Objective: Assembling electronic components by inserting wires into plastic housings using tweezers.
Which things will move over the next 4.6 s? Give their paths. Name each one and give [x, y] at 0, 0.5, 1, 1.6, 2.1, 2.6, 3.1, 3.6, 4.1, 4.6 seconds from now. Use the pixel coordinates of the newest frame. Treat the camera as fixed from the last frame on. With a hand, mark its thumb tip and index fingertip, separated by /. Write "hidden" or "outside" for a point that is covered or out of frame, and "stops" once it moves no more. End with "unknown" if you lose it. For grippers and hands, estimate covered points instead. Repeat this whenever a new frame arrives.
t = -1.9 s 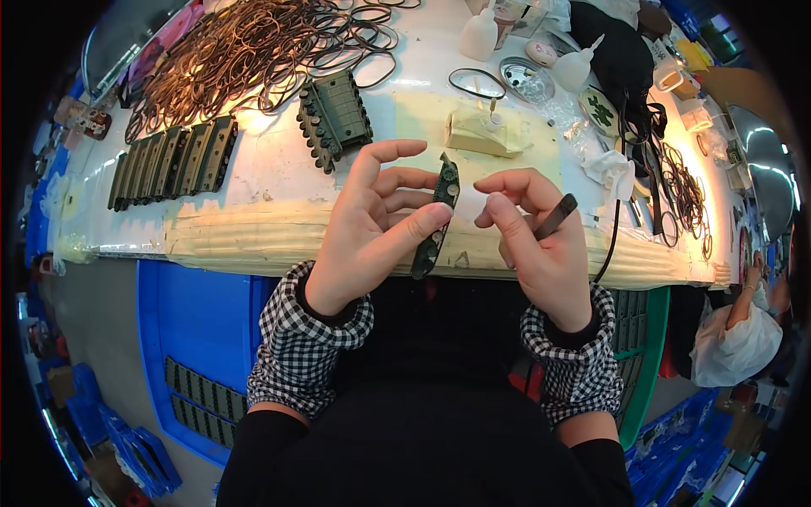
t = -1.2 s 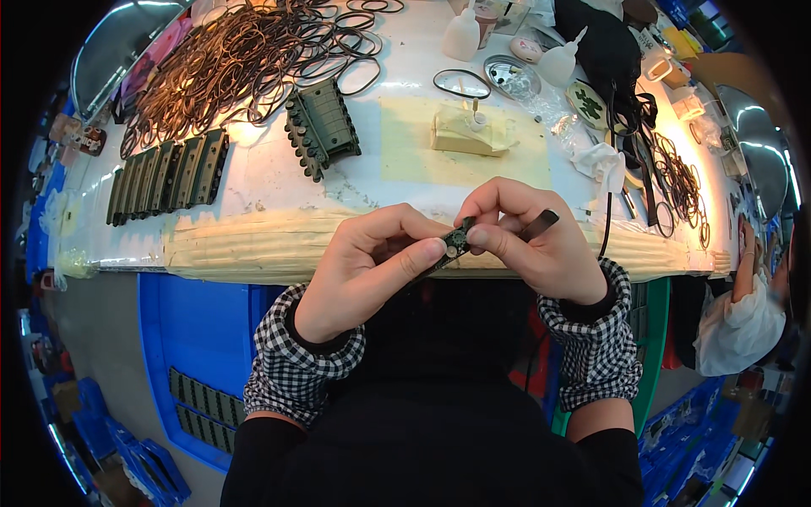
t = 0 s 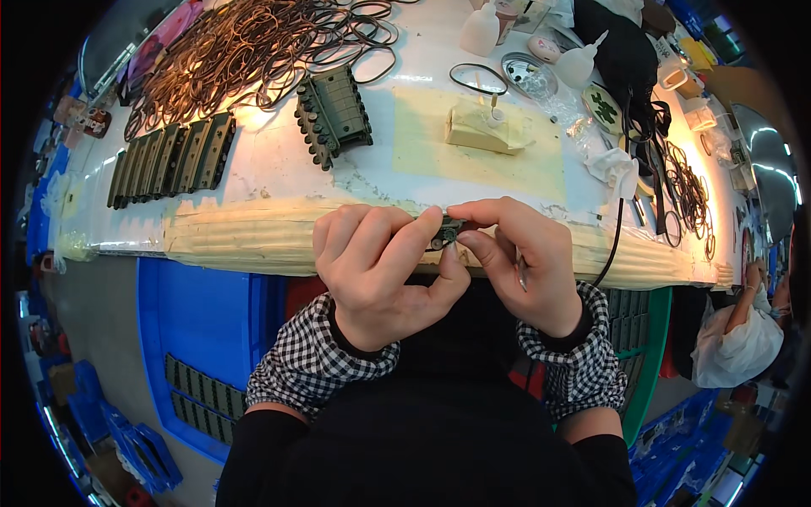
dark green toy tank chassis: [438, 233] [426, 219] stops
metal tweezers: [521, 267] [577, 245] [515, 278] [491, 294] [486, 292] [466, 310] [511, 264] [529, 222] [525, 224] [524, 248]
left hand: [434, 248]/[436, 213] [419, 240]/[419, 208] [423, 233]/[416, 205] [436, 238]/[415, 203] [428, 227]/[416, 203] stops
right hand: [465, 237]/[460, 212] [576, 197]/[503, 197] [473, 263]/[484, 233] [458, 262]/[460, 235] [455, 254]/[464, 235] [445, 262]/[448, 239] [464, 251]/[475, 233] [481, 230]/[480, 213] [473, 239]/[480, 220] [478, 249]/[482, 228]

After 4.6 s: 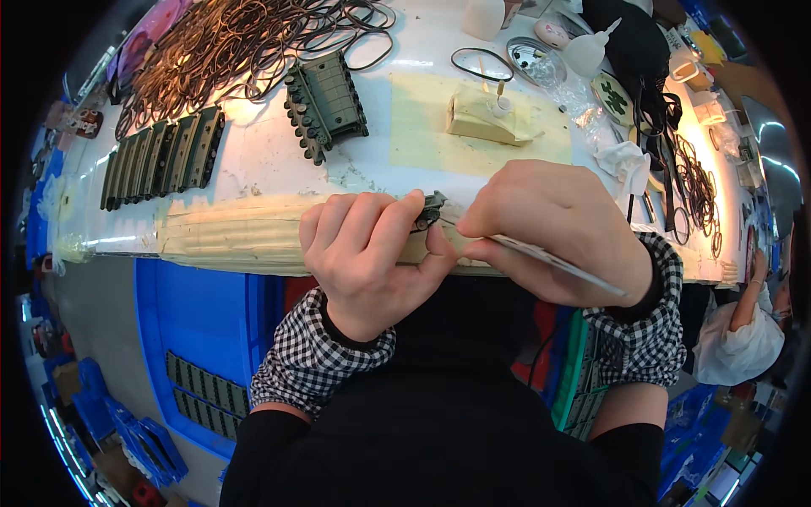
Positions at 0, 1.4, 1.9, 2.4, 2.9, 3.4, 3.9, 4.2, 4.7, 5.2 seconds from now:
dark green toy tank chassis: [427, 212] [453, 162] [455, 163] [456, 164] [457, 163] [456, 163] [455, 179] [457, 199] [459, 203] [461, 189]
metal tweezers: [535, 253] [564, 125] [564, 127] [573, 127] [566, 130] [594, 132] [639, 137] [590, 158] [588, 163] [580, 134]
glue applicator needle: [499, 91] [499, 125] [497, 125] [517, 91] [503, 122] [526, 95] [548, 120] [512, 133] [511, 136] [531, 87]
left hand: [428, 227]/[417, 201] [443, 182]/[443, 144] [445, 185]/[444, 146] [448, 185]/[444, 149] [445, 184]/[446, 148] [444, 186]/[443, 148] [418, 167]/[429, 153] [415, 161]/[434, 170] [421, 163]/[437, 174] [434, 171]/[448, 165]
right hand: [484, 253]/[489, 231] [519, 105]/[510, 115] [516, 104]/[509, 113] [532, 92]/[541, 86] [518, 110]/[513, 114] [539, 91]/[542, 91] [570, 112]/[579, 102] [527, 127]/[529, 121] [521, 134]/[529, 131] [546, 89]/[556, 85]

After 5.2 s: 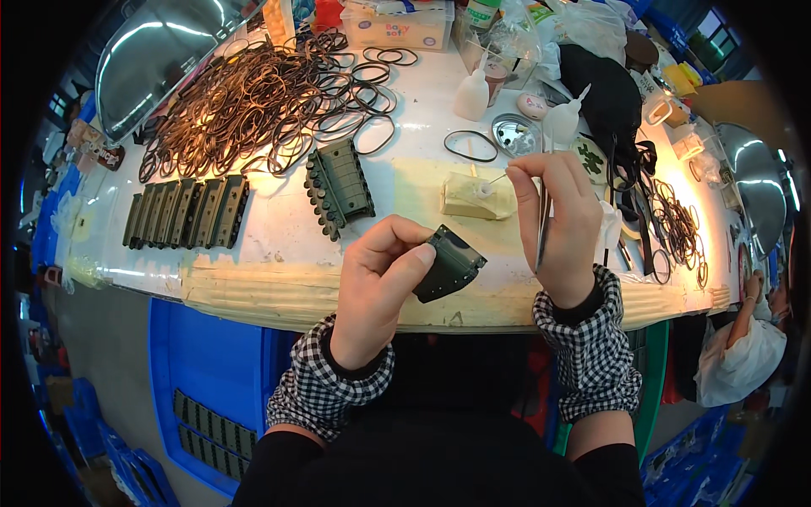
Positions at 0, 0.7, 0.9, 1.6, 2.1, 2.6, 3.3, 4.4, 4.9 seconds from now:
dark green toy tank chassis: [447, 265] [440, 247] [443, 250] [439, 275] [440, 283] stops
metal tweezers: [545, 209] [513, 246] [514, 246] [500, 276] [493, 285] [493, 289] [526, 294] [541, 274] [490, 291]
glue applicator needle: [503, 175] [484, 176] stops
left hand: [426, 251]/[437, 246] [442, 261]/[438, 222] [440, 264]/[440, 226] [435, 287]/[435, 258] [437, 295]/[433, 271] stops
right hand: [517, 173]/[524, 170] [475, 245]/[476, 219] [473, 248]/[476, 224] [464, 277]/[467, 257] [462, 285]/[465, 268] [463, 289]/[466, 271] [482, 300]/[483, 269] [491, 283]/[487, 265] [462, 292]/[461, 273]

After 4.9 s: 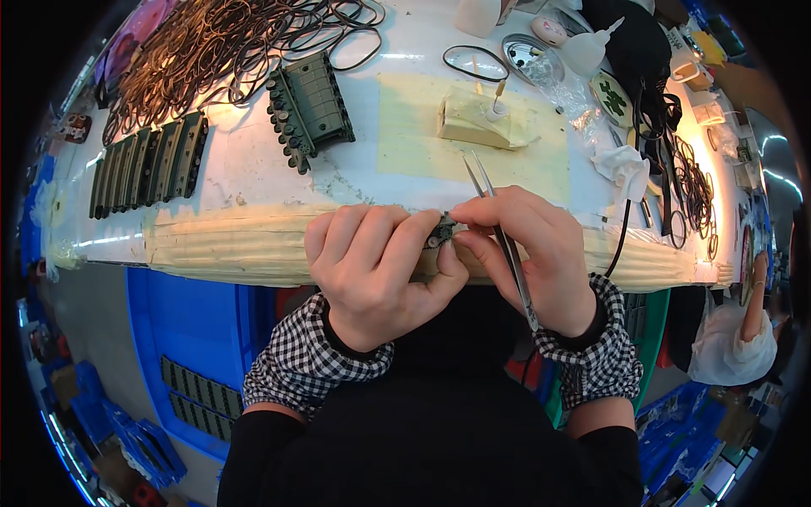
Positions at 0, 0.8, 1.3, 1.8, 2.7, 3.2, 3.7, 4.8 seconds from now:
dark green toy tank chassis: [440, 232] [481, 237] [486, 239] [476, 233] [423, 240] [450, 243] [448, 238] [345, 253]
metal tweezers: [503, 238] [588, 230] [611, 211] [599, 214] [529, 275] [541, 271] [556, 249] [406, 311]
left hand: [437, 241]/[428, 218] [450, 253]/[469, 187] [456, 286]/[464, 233] [453, 275]/[453, 231] [416, 244]/[432, 231] [414, 256]/[422, 200] [413, 261]/[418, 192] [316, 263]/[325, 189]
right hand: [467, 238]/[468, 214] [517, 205]/[509, 198] [544, 179]/[516, 194] [526, 207]/[507, 166] [462, 268]/[475, 226] [473, 249]/[483, 212] [478, 241]/[481, 202] [420, 324]/[398, 317]

